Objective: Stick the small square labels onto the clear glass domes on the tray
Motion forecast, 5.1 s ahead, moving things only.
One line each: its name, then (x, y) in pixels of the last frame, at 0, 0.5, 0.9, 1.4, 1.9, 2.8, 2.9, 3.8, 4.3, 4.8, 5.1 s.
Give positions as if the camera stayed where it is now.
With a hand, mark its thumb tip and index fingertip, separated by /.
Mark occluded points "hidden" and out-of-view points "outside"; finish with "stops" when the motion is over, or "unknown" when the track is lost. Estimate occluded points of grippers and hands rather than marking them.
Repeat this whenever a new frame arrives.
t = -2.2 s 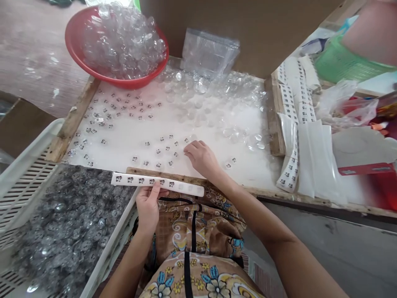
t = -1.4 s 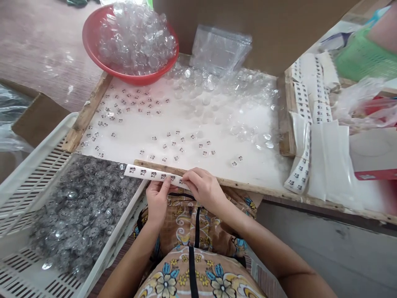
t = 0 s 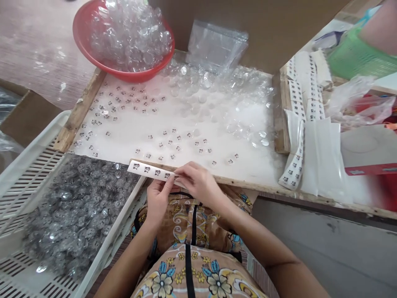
left hand: (171, 177)/(174, 176) (165, 174)/(171, 175) (166, 175)/(171, 176) (164, 176)/(169, 176) (164, 175)/(170, 175) (163, 175)/(169, 177) (164, 176)/(170, 178) (177, 178)/(174, 175) stops
right hand: (181, 174)/(178, 173) (198, 143)/(199, 144) (199, 138)/(196, 121) (203, 136)/(204, 121) (206, 127)/(207, 125) (206, 133)/(207, 131) (210, 137)/(212, 131) (170, 172)/(170, 177) (194, 134)/(187, 127) (197, 138)/(193, 124) (199, 136)/(199, 123)

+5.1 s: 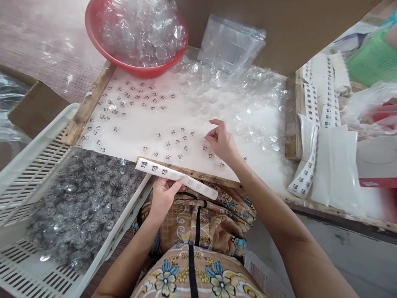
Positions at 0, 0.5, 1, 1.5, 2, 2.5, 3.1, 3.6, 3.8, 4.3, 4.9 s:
right hand: (208, 137)/(208, 123) (218, 135)/(223, 123) (223, 126)/(225, 126) (221, 126)/(222, 125) (220, 126)/(221, 126) (215, 135)/(217, 131) (175, 177)/(173, 174) (173, 172)/(172, 175) (175, 170)/(176, 175) (206, 120)/(209, 120) (202, 122)/(203, 121)

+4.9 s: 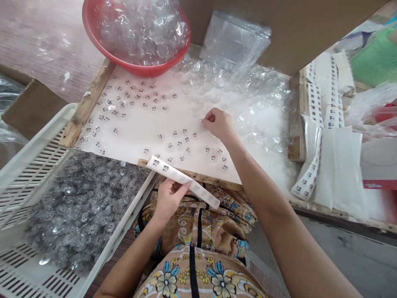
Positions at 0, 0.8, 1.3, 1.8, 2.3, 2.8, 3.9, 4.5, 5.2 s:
right hand: (205, 123)/(206, 122) (205, 126)/(202, 129) (209, 129)/(207, 130) (207, 129)/(209, 129) (206, 128)/(208, 129) (205, 128)/(207, 128) (204, 135)/(205, 127) (206, 131)/(205, 127) (218, 145)/(214, 146)

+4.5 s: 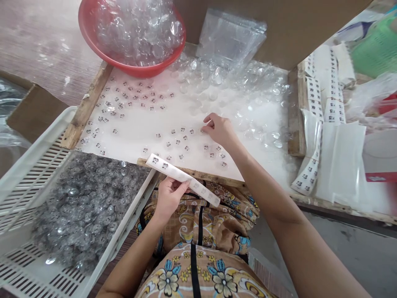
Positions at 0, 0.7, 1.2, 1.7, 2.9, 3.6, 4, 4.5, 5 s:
right hand: (204, 129)/(203, 125) (216, 143)/(212, 144) (197, 159)/(198, 157) (176, 169)/(178, 166) (226, 130)/(232, 121) (231, 128)/(233, 123) (232, 129)/(235, 130) (231, 133)/(233, 133) (231, 133)/(233, 133)

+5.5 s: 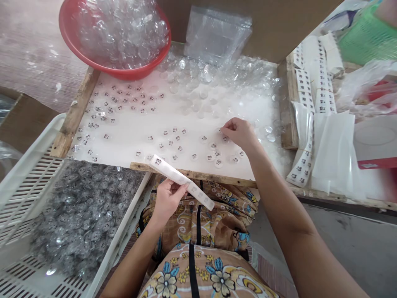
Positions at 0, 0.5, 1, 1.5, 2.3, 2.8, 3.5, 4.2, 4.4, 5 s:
right hand: (221, 131)/(225, 131) (221, 132)/(223, 132) (220, 132)/(223, 132) (220, 132)/(222, 132) (221, 132)/(223, 133) (222, 133)/(222, 133) (220, 134)/(222, 135) (220, 136)/(222, 136) (220, 136)/(220, 136) (217, 137)/(218, 137)

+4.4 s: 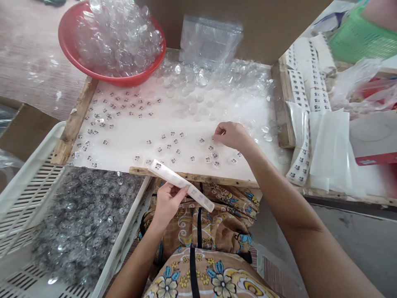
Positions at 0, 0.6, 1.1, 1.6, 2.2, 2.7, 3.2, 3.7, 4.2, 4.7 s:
white label backing strip: (183, 185) (182, 185) (183, 184) (182, 186) (183, 185) (183, 185) (183, 185) (179, 184) (181, 188) (171, 189)
left hand: (190, 188)/(187, 188) (190, 188)/(186, 188) (190, 188)/(187, 188) (190, 189)/(186, 187) (189, 189)/(187, 187) (190, 189)/(187, 188) (190, 189)/(187, 188) (187, 188)/(185, 186) (187, 190)/(183, 189) (176, 190)/(174, 189)
right hand: (217, 138)/(218, 138) (214, 139)/(215, 139) (214, 140)/(213, 141) (210, 141)/(213, 143) (210, 140)/(212, 142) (210, 142)/(212, 143) (210, 138)/(208, 130) (221, 159)/(228, 130) (218, 159)/(219, 130) (212, 174)/(214, 138)

